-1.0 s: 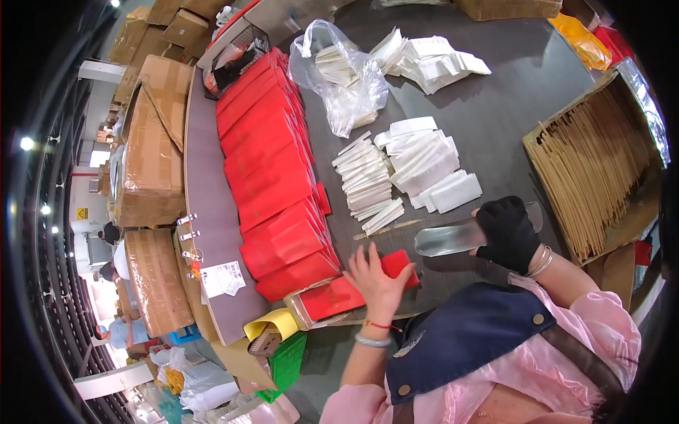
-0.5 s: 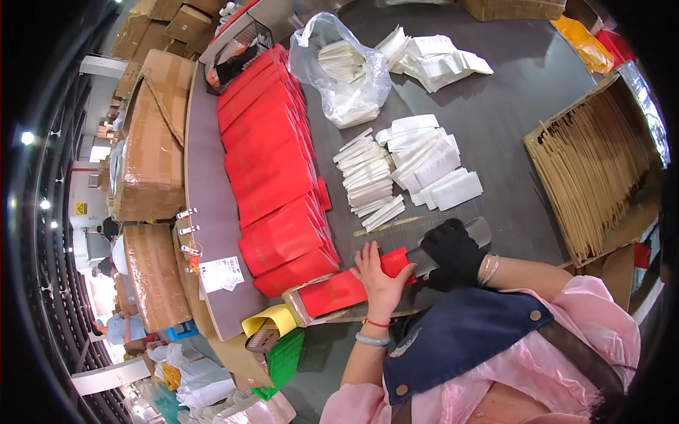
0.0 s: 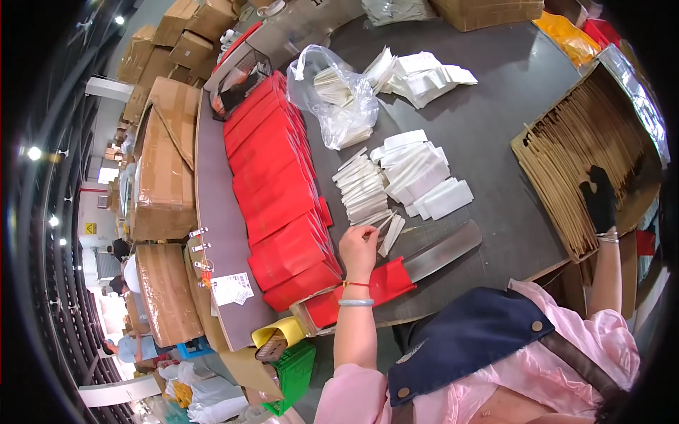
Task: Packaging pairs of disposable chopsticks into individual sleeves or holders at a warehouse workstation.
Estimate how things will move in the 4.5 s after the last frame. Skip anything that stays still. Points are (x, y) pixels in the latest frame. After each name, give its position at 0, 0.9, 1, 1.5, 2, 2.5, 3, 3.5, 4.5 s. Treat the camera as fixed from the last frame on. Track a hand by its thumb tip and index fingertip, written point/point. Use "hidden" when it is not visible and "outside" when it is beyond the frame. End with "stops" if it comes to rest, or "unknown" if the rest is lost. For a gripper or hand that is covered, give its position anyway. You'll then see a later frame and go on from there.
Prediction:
curved metal guide: (435, 255) (435, 255) (435, 255) (435, 255) (435, 255) (435, 255) (474, 255) (465, 244) (442, 251)
red paper sleeve: (361, 294) (361, 294) (361, 294) (361, 294) (356, 296) (368, 291) (323, 274) (287, 259) hidden
red paper sleeve: hidden hidden hidden hidden hidden hidden (371, 289) (353, 298) (356, 294)
pair of wooden chopsticks: hidden (596, 139) (584, 169) (493, 187) (451, 247) (445, 250) hidden hidden hidden
folded white napkin: (435, 198) (432, 194) (431, 195) (429, 215) (440, 255) (445, 254) hidden hidden hidden
small white toothpick packet: hidden hidden hidden hidden hidden hidden hidden (393, 239) (406, 220)
left hand: (375, 231)/(373, 230) (431, 218)/(423, 204) (430, 219)/(421, 206) (422, 232)/(418, 221) (414, 285)/(399, 262) (428, 281)/(415, 250) (368, 272)/(372, 262) (409, 273)/(372, 258) (417, 225)/(414, 225)
right hand: (584, 181)/(587, 167) (595, 180)/(592, 175) (569, 194)/(562, 191) (512, 209)/(508, 208) (490, 237)/(481, 231) (469, 236)/(469, 232) (470, 248)/(470, 216) (468, 265)/(462, 232) (588, 190)/(591, 181)

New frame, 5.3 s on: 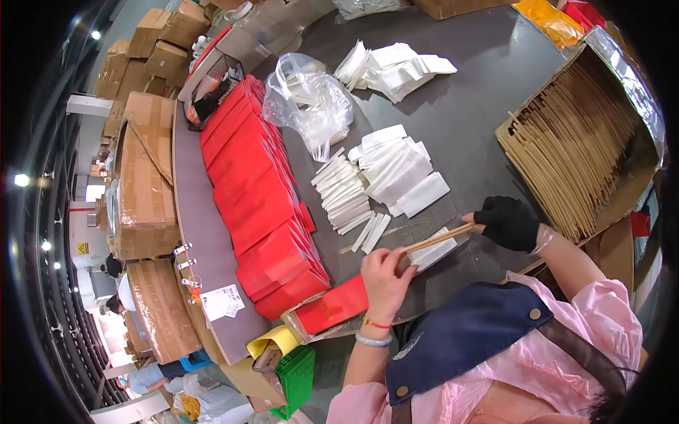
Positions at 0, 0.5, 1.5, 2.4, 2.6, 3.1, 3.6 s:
curved metal guide: (433, 249) (439, 241) (454, 240) (432, 253) stops
red paper sleeve: (346, 300) (360, 293) (273, 268) hidden hidden hidden hidden
pair of wooden chopsticks: hidden hidden hidden hidden hidden (566, 128) (444, 248)
folded white napkin: hidden hidden hidden (420, 193) (417, 192) (418, 196) (433, 252)
small white toothpick packet: hidden hidden (378, 235) (394, 220) hidden hidden hidden
left hand: (414, 271)/(401, 252) (422, 273)/(405, 242) (401, 272)/(359, 256) (389, 230)/(384, 226) (409, 210)/(400, 201) (408, 213)/(401, 204) (410, 282)/(394, 260)
right hand: (482, 228)/(471, 220) (450, 240)/(445, 230) (459, 258)/(451, 225) (582, 179)/(583, 167) (581, 177)/(582, 165) (580, 167)/(581, 156) (481, 228)/(473, 220)

